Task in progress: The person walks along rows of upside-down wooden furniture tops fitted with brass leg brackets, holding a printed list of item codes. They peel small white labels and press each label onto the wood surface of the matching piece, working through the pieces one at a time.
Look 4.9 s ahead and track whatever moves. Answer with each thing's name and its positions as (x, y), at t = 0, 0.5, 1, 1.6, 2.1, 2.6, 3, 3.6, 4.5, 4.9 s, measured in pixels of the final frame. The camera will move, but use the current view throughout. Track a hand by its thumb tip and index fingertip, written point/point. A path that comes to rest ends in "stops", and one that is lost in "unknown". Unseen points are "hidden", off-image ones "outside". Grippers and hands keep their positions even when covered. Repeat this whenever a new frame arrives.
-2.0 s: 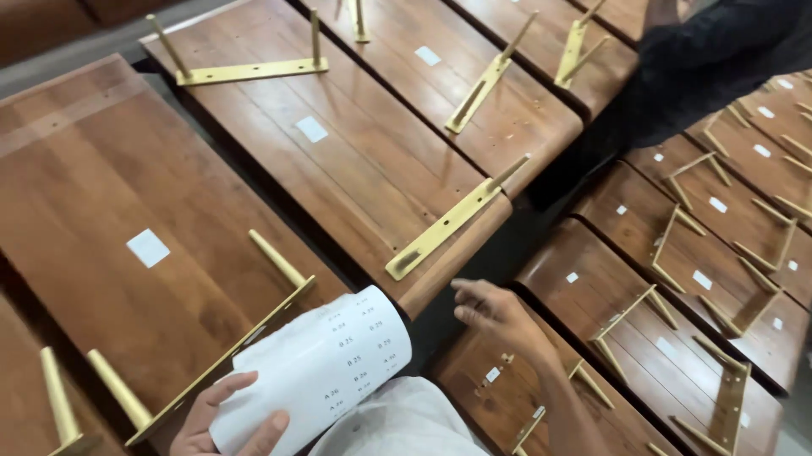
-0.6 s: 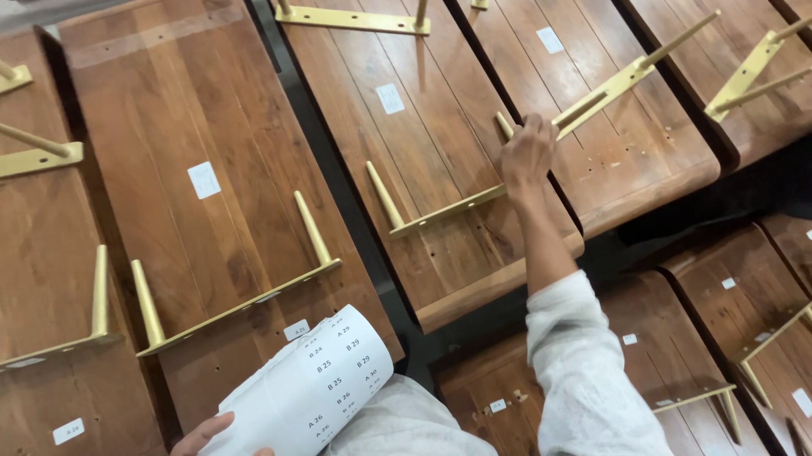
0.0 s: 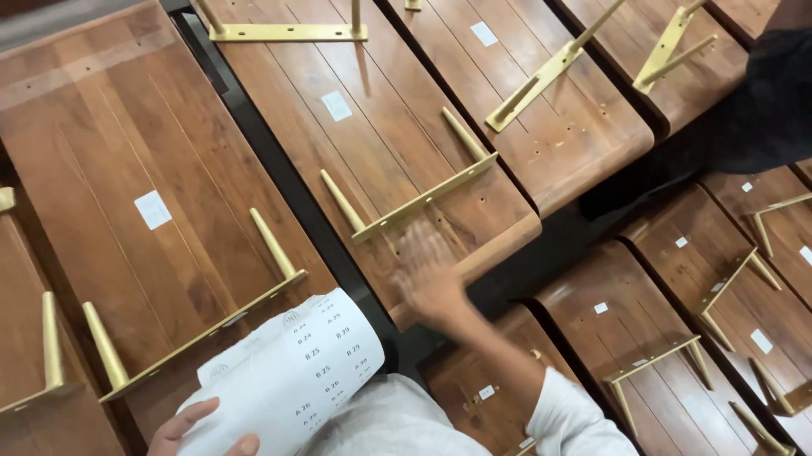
white sheet of printed code labels: (289, 377) (332, 367) (304, 401) (301, 408) (275, 414) (255, 421) (266, 410) (279, 416) (296, 332) (326, 376)
small white label A 26: hidden hidden hidden outside (372, 267) (340, 269) (383, 275) stops
left hand: (249, 427)/(215, 403) (293, 403)/(272, 363) (302, 432)/(241, 363) (301, 430)/(241, 351) (255, 448)/(186, 379) outside/(154, 402) (248, 452)/(169, 394) (262, 455)/(184, 395) (279, 391)/(222, 351) (336, 387)/(335, 372)
right hand: (405, 270)/(418, 231) (426, 358)/(430, 303) (367, 383)/(363, 342) (355, 403)/(348, 391) (467, 198)/(473, 192) (468, 198)/(463, 196) (462, 193)/(473, 185) (464, 207)/(458, 206) (443, 330)/(446, 316) (380, 371)/(364, 340)

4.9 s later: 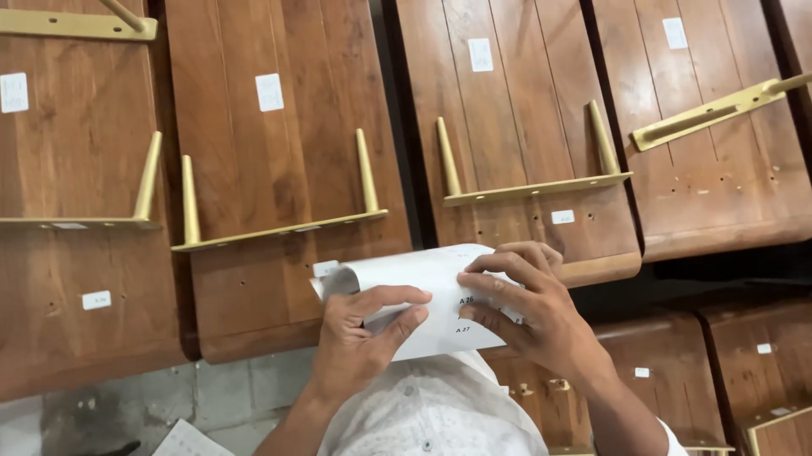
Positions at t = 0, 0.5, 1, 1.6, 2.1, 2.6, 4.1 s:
white sheet of printed code labels: (416, 299) (417, 301) (434, 309) (418, 313) (410, 309) stops
brass two-leg bracket: (538, 189) (538, 189) (538, 189) (538, 189) (538, 189) (532, 185) (494, 160)
small white label A 26: (467, 301) (470, 306) (473, 311) (539, 173) (534, 175) (532, 172) (517, 155)
left hand: (425, 313)/(427, 299) (423, 310)/(427, 301) (434, 310)/(438, 280) (390, 306)/(387, 271) (389, 304)/(384, 271) (389, 305)/(383, 272) (375, 310)/(370, 277)
right hand: (466, 315)/(463, 280) (452, 325)/(458, 284) (468, 316)/(479, 303) (551, 178)/(550, 172) (540, 174)/(547, 171) (532, 169)/(543, 154) (502, 157)/(522, 151)

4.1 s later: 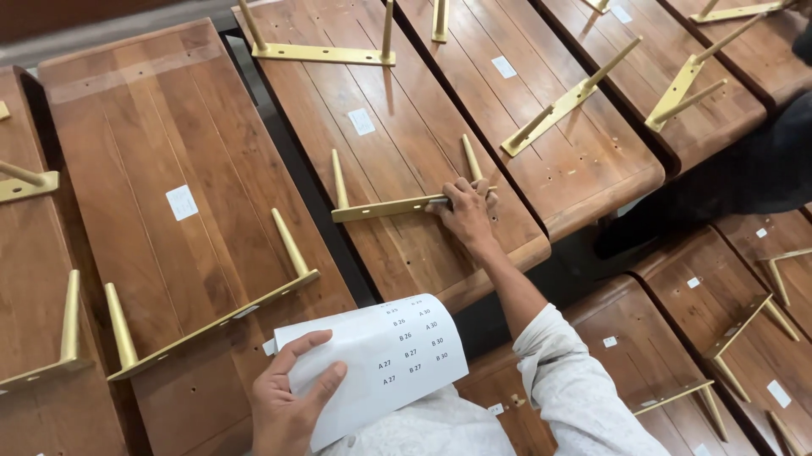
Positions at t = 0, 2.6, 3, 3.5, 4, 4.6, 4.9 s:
white sheet of printed code labels: (378, 361) (332, 379) (458, 287) (530, 234) (567, 213) (580, 220) (463, 290)
brass two-leg bracket: (412, 205) (337, 276) stops
small white label A 26: (438, 201) (383, 259) stops
left hand: (343, 367)/(332, 338) (217, 404)/(211, 375) (418, 297)/(398, 270) (537, 240)/(502, 210) (583, 231)/(565, 205) (572, 237)/(535, 214) (458, 315)/(415, 294)
right hand: (429, 208)/(444, 199) (515, 231)/(528, 209) (555, 228)/(562, 194) (580, 222)/(565, 197) (599, 230)/(591, 202) (617, 213)/(625, 202) (546, 215)/(552, 212)

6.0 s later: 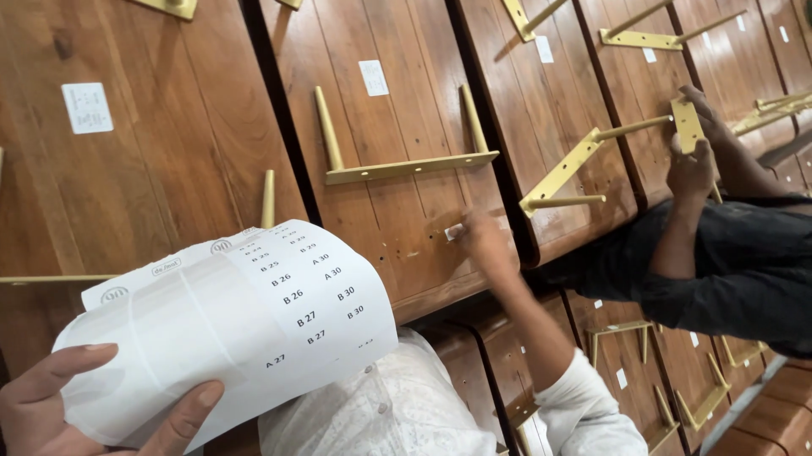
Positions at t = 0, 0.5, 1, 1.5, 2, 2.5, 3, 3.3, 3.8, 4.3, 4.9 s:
white sheet of printed code labels: (235, 332) (273, 329) (331, 340) (399, 322) (415, 316) (411, 329) (383, 346) (379, 348) (379, 350) (381, 355) (390, 348)
brass two-leg bracket: (412, 167) (412, 167) (412, 167) (412, 167) (412, 167) (412, 167) (380, 176) (380, 175) (382, 179) (375, 175) (371, 169)
small white label A 27: (454, 232) (430, 247) stops
small white label A 27: (275, 361) (313, 366) (359, 371) (448, 316) (475, 293) (447, 226) (404, 180) (403, 179) (404, 181) (400, 176) (392, 172)
left hand: (207, 390)/(173, 324) (242, 368)/(161, 321) (298, 366)/(246, 316) (397, 329)/(372, 280) (431, 324)/(396, 267) (382, 331)/(326, 282) (349, 352)/(284, 302) (343, 353)/(284, 300) (343, 354)/(289, 299) (341, 358)/(288, 301) (353, 357)/(292, 303)
right hand: (452, 232)/(470, 219) (469, 219)/(462, 216) (466, 231)/(463, 227) (438, 340)/(439, 289) (456, 319)/(459, 288) (450, 231)/(457, 229) (408, 180)/(412, 179) (407, 180)/(412, 177) (406, 180)/(415, 187) (413, 174)/(402, 164) (396, 171)/(396, 172)

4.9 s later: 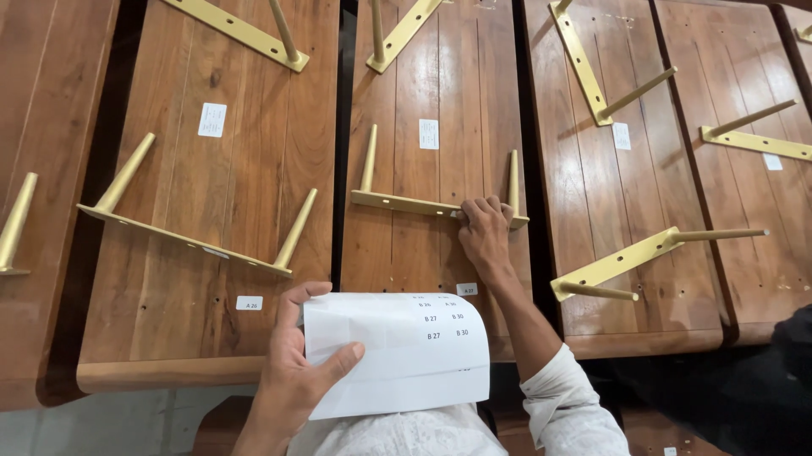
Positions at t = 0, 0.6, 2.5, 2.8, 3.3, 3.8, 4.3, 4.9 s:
white sheet of printed code labels: (396, 353) (434, 359) (370, 339) (409, 372) (492, 376) (484, 329) (550, 324) (571, 314)
brass two-leg bracket: (439, 209) (446, 213) (524, 224) stops
brass two-leg bracket: (617, 262) (617, 262) (657, 289) (671, 289) (639, 271) (703, 254) stops
small white label A 27: (457, 214) (463, 217) (556, 227) stops
left hand: (359, 346)/(329, 290) (398, 355)/(359, 295) (266, 307)/(263, 283) (316, 340)/(311, 316) (443, 359)/(424, 327) (453, 329)/(428, 273) (519, 308)/(495, 242) (539, 300)/(514, 233)
right hand: (464, 216)/(463, 216) (467, 222)/(468, 215) (730, 259)/(752, 251) (734, 247)/(739, 249) (702, 240)/(706, 242) (600, 331)/(621, 295) (592, 354)/(612, 317) (637, 352)/(652, 329)

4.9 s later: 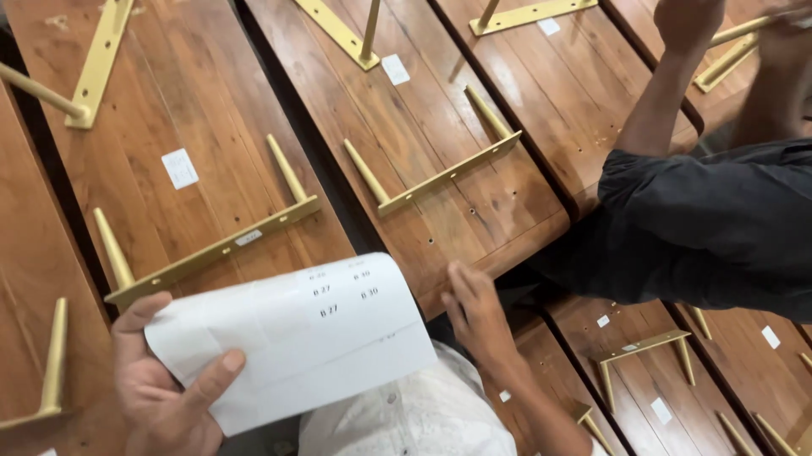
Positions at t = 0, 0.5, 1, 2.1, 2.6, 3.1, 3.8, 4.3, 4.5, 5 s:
white sheet of printed code labels: (294, 339) (326, 337) (351, 324) (419, 249) (426, 240) (425, 249) (409, 251) stops
left hand: (233, 355)/(170, 297) (270, 361)/(198, 317) (299, 356)/(224, 316) (396, 328)/(366, 272) (415, 288)/(388, 241) (409, 289)/(381, 243) (392, 278)/(352, 232) (396, 291)/(359, 239) (398, 296)/(364, 244) (394, 302)/(366, 254)
right hand: (444, 298)/(448, 268) (433, 270)/(436, 242) (439, 268)/(435, 245) (479, 243)/(469, 212) (481, 261)/(474, 227) (476, 261)/(465, 222) (474, 266)/(471, 203) (489, 248)/(485, 205) (493, 227)/(484, 196) (491, 215)/(484, 184)

